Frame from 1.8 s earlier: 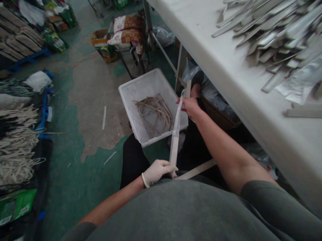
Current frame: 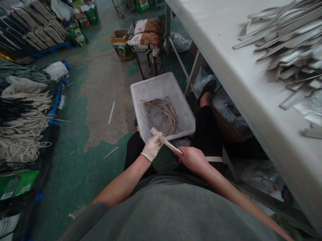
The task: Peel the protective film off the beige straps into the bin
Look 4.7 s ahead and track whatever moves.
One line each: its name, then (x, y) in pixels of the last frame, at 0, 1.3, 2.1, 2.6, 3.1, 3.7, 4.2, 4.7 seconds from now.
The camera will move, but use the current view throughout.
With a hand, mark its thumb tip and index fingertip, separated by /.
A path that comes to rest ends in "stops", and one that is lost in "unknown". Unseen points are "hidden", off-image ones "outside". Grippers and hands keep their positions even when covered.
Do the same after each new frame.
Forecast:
beige strap: (211, 159) (214, 153) (182, 185) (179, 136) (184, 129) (180, 97) (195, 107) (193, 109)
clear plastic film sleeve: (155, 133) (169, 148) (182, 185) (174, 131) (184, 131) (173, 102) (193, 109) (188, 111)
left hand: (163, 136)/(165, 136) (174, 144)/(179, 146) (172, 133)/(176, 129) (183, 149)/(182, 139) (177, 139)/(178, 135) (147, 112)/(149, 114) (148, 109)/(149, 111) (148, 108)/(151, 112)
right hand: (176, 150)/(179, 156) (179, 150)/(170, 145) (217, 139)/(200, 141) (175, 141)/(170, 140) (186, 114)/(181, 117) (175, 97)/(175, 100) (174, 113)/(174, 115) (162, 110)/(160, 110)

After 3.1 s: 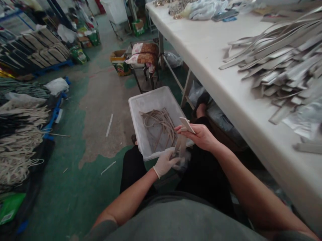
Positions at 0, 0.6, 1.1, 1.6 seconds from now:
beige strap: (182, 144) (176, 110) (191, 119) (189, 120)
clear plastic film sleeve: (182, 146) (169, 114) (189, 120) (185, 122)
left hand: (176, 154)/(176, 149) (145, 126)/(146, 127) (145, 122)/(147, 123) (145, 121)/(148, 124)
right hand: (182, 131)/(177, 133) (171, 110)/(171, 112) (172, 125)/(171, 126) (159, 122)/(157, 122)

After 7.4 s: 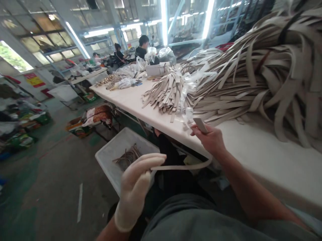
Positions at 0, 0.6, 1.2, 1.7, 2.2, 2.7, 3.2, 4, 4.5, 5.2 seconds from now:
beige strap: (189, 167) (179, 183) (132, 171) (124, 169) (139, 180) (143, 175) (143, 176) (134, 185) (125, 180) (134, 179)
clear plastic film sleeve: (188, 119) (168, 150) (138, 188) (129, 183) (119, 187) (120, 187) (122, 183) (118, 186) (116, 181) (122, 181)
left hand: (141, 172)/(154, 160) (169, 161)/(172, 163) (144, 193)/(148, 194) (140, 188)/(144, 189) (125, 182)/(126, 183) (127, 181)/(127, 180) (126, 180)/(127, 180) (123, 184)/(125, 183) (126, 180)/(127, 178) (121, 180)/(123, 178)
right hand: (195, 129)/(193, 130) (177, 171)/(175, 173) (134, 186)/(136, 187) (126, 179)/(129, 180) (140, 186)/(148, 197) (140, 190)/(146, 201) (139, 189)/(145, 199) (137, 185)/(133, 179) (131, 179)/(125, 171) (133, 189)/(135, 192)

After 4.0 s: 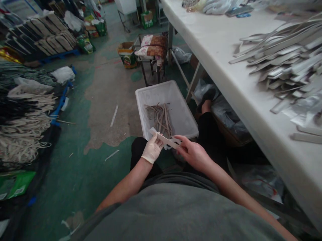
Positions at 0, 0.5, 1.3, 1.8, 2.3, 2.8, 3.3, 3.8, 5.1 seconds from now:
beige strap: (170, 143) (165, 134) (178, 141) (204, 156) (184, 154) (188, 159) (180, 176) (178, 172) (181, 98)
clear plastic film sleeve: (154, 133) (156, 128) (158, 130) (164, 132) (174, 140) (178, 152) (180, 176) (178, 172) (181, 98)
left hand: (159, 134)/(160, 134) (163, 133)/(166, 133) (157, 129)/(159, 129) (163, 131)/(166, 131) unknown
right hand: (175, 146)/(172, 138) (174, 139)/(170, 127) (191, 159)/(187, 159) (228, 180)/(212, 166) (188, 152)/(178, 149) (208, 166)/(201, 164) (206, 134)/(197, 136) (204, 115)/(197, 116) (238, 119)/(233, 107)

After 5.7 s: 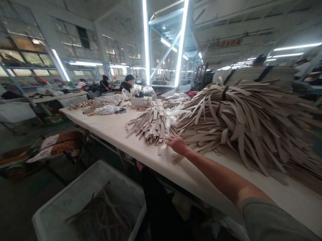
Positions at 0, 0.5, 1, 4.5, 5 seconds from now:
clear plastic film sleeve: (170, 129) (171, 155) (162, 163) hidden hidden
right hand: (169, 144)/(166, 145) (178, 166)/(174, 167) (182, 190)/(175, 191) unknown

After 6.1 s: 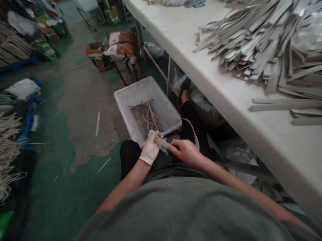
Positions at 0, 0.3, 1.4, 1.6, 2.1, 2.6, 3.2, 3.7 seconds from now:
beige strap: (187, 122) (170, 132) (166, 136) (154, 132) (158, 134) (176, 144) (166, 132) (169, 158)
clear plastic film sleeve: (153, 137) (160, 142) (159, 149) (161, 148) (149, 132) (149, 132) (157, 136) (164, 154)
left hand: (153, 133)/(156, 133) (157, 135)/(161, 136) (147, 133)/(152, 131) (153, 132)/(158, 130) (153, 131)/(157, 130) (151, 130)/(156, 129) (156, 135)/(170, 141) (144, 127)/(148, 124)
right hand: (170, 147)/(172, 152) (164, 142)/(166, 145) (165, 136)/(159, 126) (160, 135)/(157, 125) (160, 141)/(159, 142) (173, 149)/(166, 147) (175, 128)/(170, 130) (206, 161)/(201, 167)

